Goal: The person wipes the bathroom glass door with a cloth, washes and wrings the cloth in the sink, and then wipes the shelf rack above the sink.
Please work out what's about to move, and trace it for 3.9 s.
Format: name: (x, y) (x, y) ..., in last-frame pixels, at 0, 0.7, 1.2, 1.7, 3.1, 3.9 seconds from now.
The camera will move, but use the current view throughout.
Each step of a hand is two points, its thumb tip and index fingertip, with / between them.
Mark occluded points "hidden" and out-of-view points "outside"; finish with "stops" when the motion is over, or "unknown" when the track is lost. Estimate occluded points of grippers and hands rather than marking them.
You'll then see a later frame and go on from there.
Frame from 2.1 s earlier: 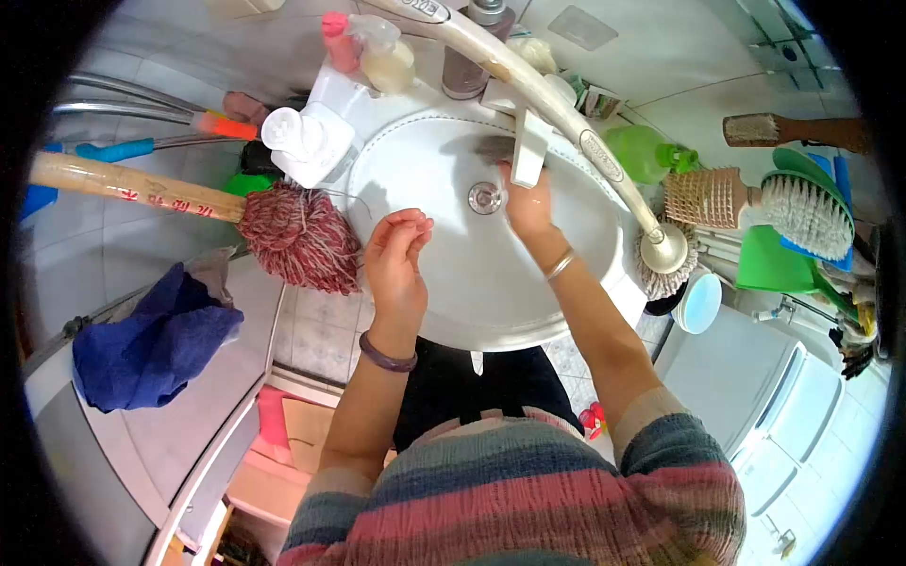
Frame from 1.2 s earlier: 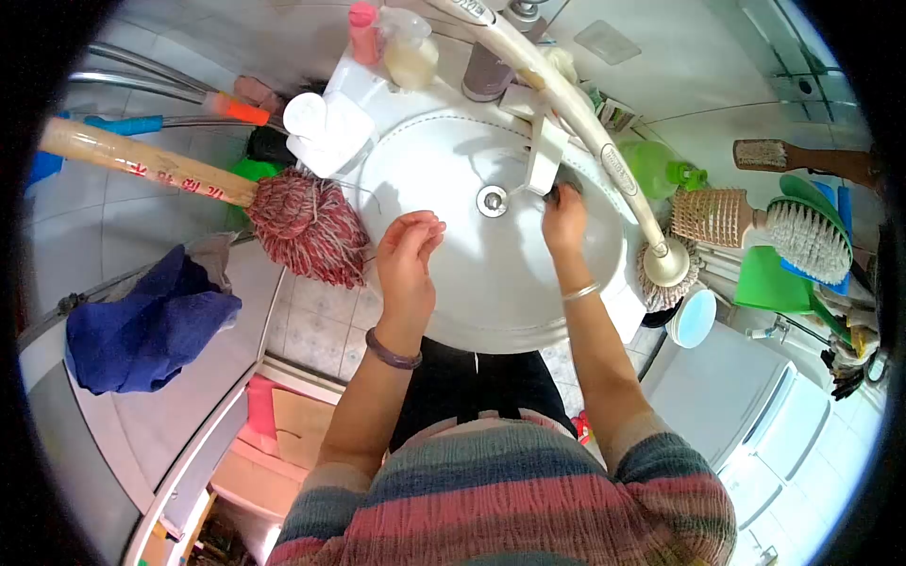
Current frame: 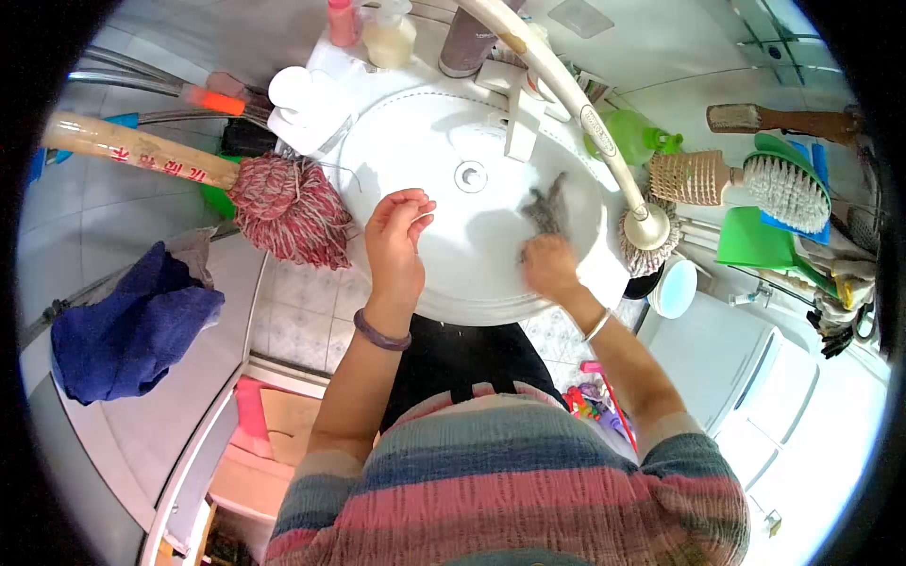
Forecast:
gray cleaning cloth: (546, 212) (419, 137) (549, 222) (470, 209) (485, 196) (479, 194)
left hand: (412, 202)/(417, 196) (373, 226)/(379, 218) (406, 202)/(410, 196) (447, 182)/(445, 187) (458, 151)/(454, 147) (459, 165)/(474, 167)
right hand: (524, 256)/(522, 242) (417, 144)/(426, 129) (558, 253)/(551, 241) (501, 191)/(482, 179) (539, 186)/(528, 181) (512, 182)/(510, 173)

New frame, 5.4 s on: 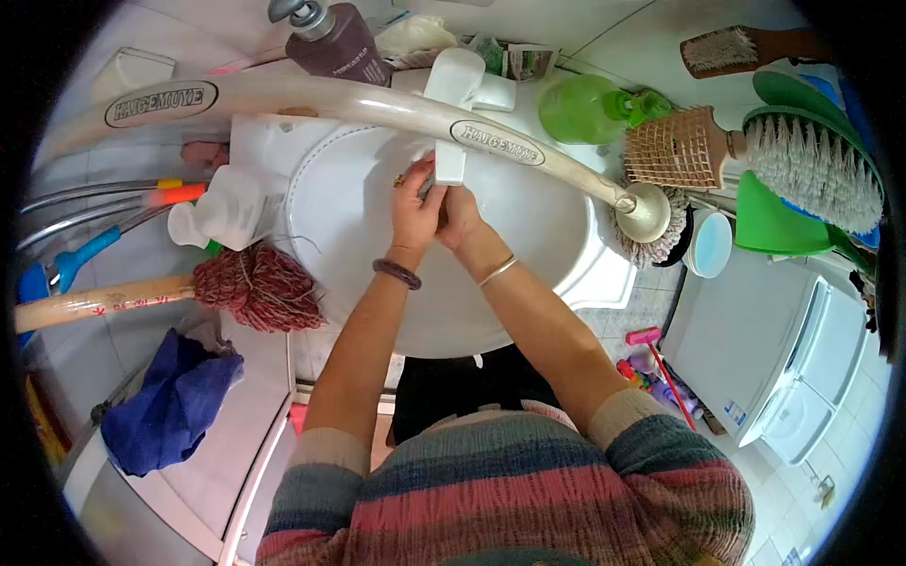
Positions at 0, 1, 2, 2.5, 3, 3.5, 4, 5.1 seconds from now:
gray cleaning cloth: (433, 195) (434, 186) (425, 182) (428, 197) (417, 194) (430, 194) (416, 189) (414, 177)
left hand: (438, 180)/(435, 163) (408, 178)/(395, 176) (412, 185)/(432, 175) (417, 186)/(423, 172) (415, 177)/(442, 167) (411, 179)/(418, 165) (405, 189)/(422, 178) (403, 169)/(420, 160)
right hand: (443, 168)/(422, 168) (476, 180)/(477, 163) (411, 182)/(413, 177) (415, 164)/(422, 160) (423, 175)/(417, 169) (436, 162)/(429, 159) (405, 194)/(422, 172) (411, 181)/(405, 176)

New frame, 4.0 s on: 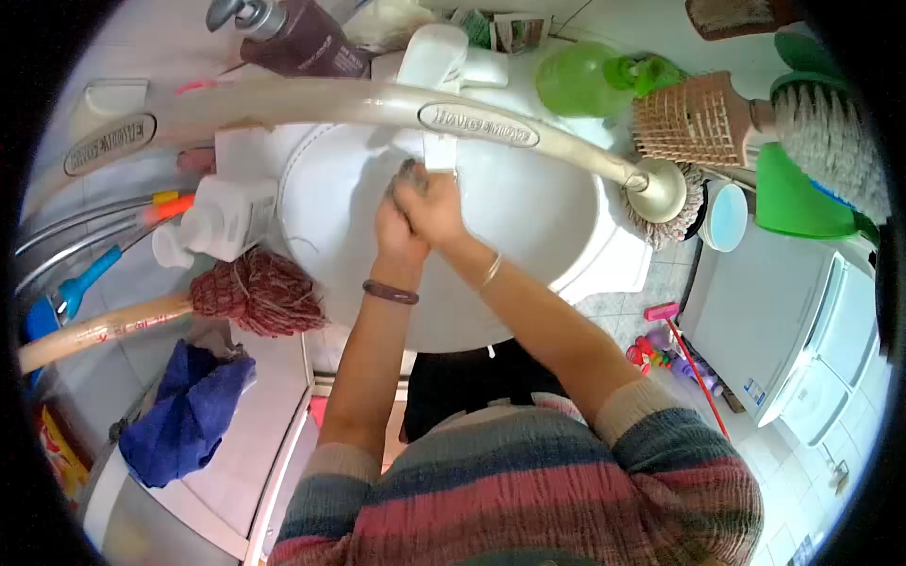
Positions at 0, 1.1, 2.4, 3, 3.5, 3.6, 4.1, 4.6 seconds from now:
gray cleaning cloth: (411, 178) (408, 165) (410, 164) (446, 195) (438, 182) (419, 177) (421, 200) (391, 180)
left hand: (399, 178)/(416, 165) (396, 157)/(413, 146) (384, 139)/(387, 136) (423, 192)/(415, 177) (349, 206)/(344, 194) (358, 208)/(356, 197) (393, 170)/(434, 172) (380, 168)/(393, 158)
right hand: (398, 184)/(415, 159) (404, 170)/(397, 165) (427, 149)/(426, 140) (465, 187)/(464, 171) (491, 207)/(494, 181) (459, 204)/(463, 176) (446, 225)/(439, 209) (474, 164)/(468, 153)

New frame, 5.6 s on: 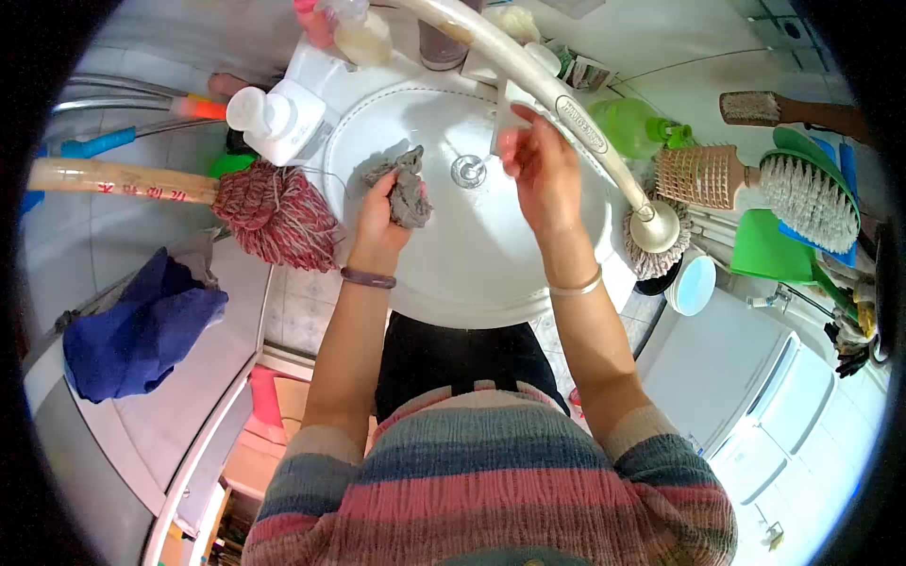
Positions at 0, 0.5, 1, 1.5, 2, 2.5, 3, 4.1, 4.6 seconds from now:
gray cleaning cloth: (403, 185) (406, 194) (409, 194) (456, 180) (460, 181) (433, 166) (468, 156) (466, 165) (425, 189)
white faucet lever: (537, 65) (526, 84) (526, 81) (537, 65) stops
left hand: (391, 172)/(406, 168) (395, 177)/(409, 174) (394, 177)/(411, 174) (434, 171)/(446, 165) (418, 155)/(439, 163) (425, 151)/(451, 147) (422, 153)/(430, 157) (424, 158)/(417, 153) (437, 143)/(460, 148)
right hand: (537, 123)/(517, 121) (537, 85)/(519, 93) (554, 83)/(547, 108) (464, 196)/(468, 171) (468, 188)/(468, 168) (438, 150)/(436, 152) (496, 135)/(478, 133) (494, 172)/(498, 156) (432, 203)/(429, 184)

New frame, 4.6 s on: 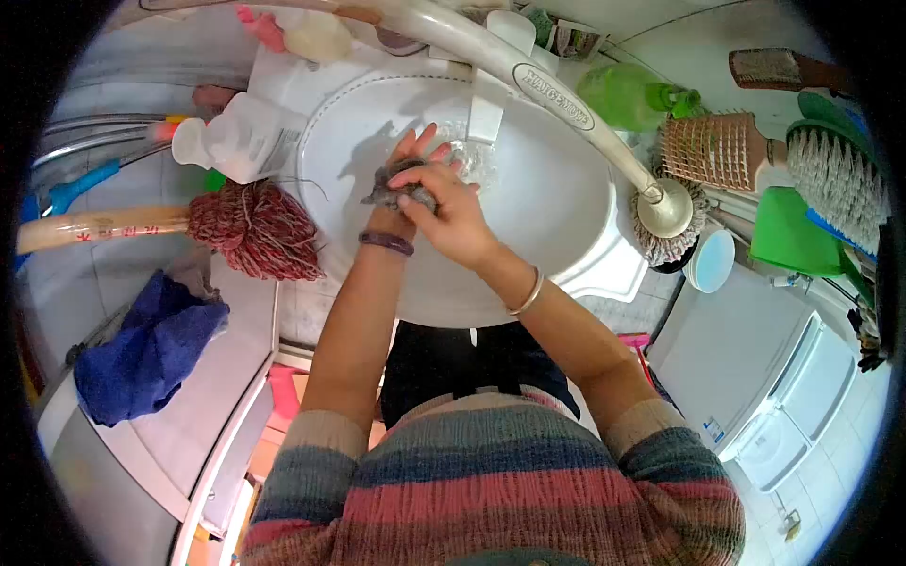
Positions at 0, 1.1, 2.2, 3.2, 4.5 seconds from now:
gray cleaning cloth: (402, 185) (435, 175) (437, 179) (434, 181) (414, 176)
left hand: (412, 134)/(441, 135) (409, 145)/(421, 146) (396, 155)/(399, 154) (409, 154)/(428, 151) (404, 168)/(427, 158)
right hand: (406, 202)/(401, 182) (442, 176)/(454, 149) (477, 169)/(466, 149) (439, 147)/(445, 145) (395, 202)/(396, 192)

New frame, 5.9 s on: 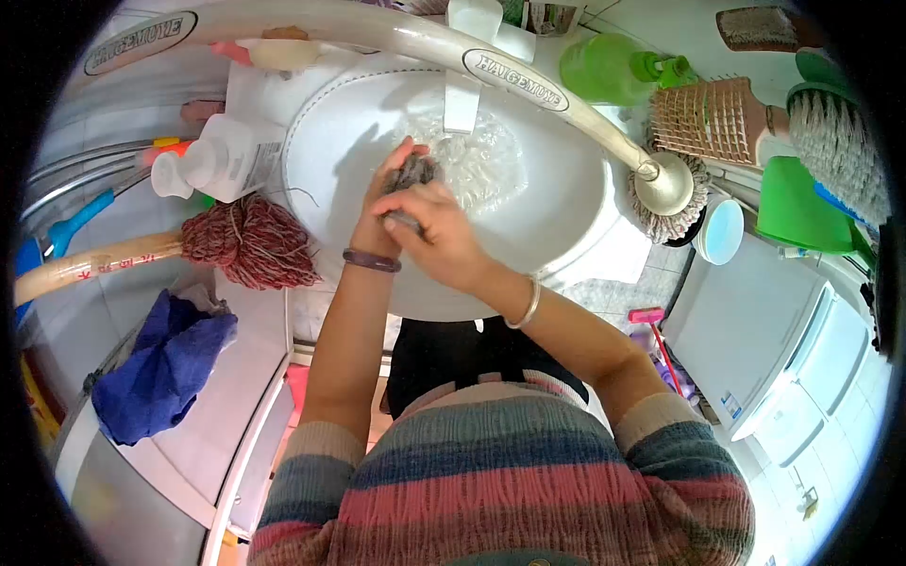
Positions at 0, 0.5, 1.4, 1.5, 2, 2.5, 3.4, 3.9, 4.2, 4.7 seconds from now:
gray cleaning cloth: (409, 181) (429, 155) (400, 194) (400, 188) (419, 167) (422, 181) (432, 167) (403, 196) (446, 156) (453, 185)
left hand: (399, 147)/(425, 148) (383, 150)/(398, 161) (384, 153)/(411, 152) (387, 164)/(412, 158) (373, 153)/(388, 164) (390, 153)/(414, 149) (381, 156)/(391, 174) (401, 156)/(426, 140) (417, 158)/(416, 147) (438, 99)/(469, 30)
right hand: (394, 224)/(384, 211) (468, 141)/(475, 123) (380, 242)/(375, 224) (377, 226)/(380, 215) (449, 171)/(443, 156) (425, 192)/(417, 162) (465, 147)/(470, 125) (390, 190)/(399, 183) (456, 136)/(463, 128) (463, 156)/(462, 146)

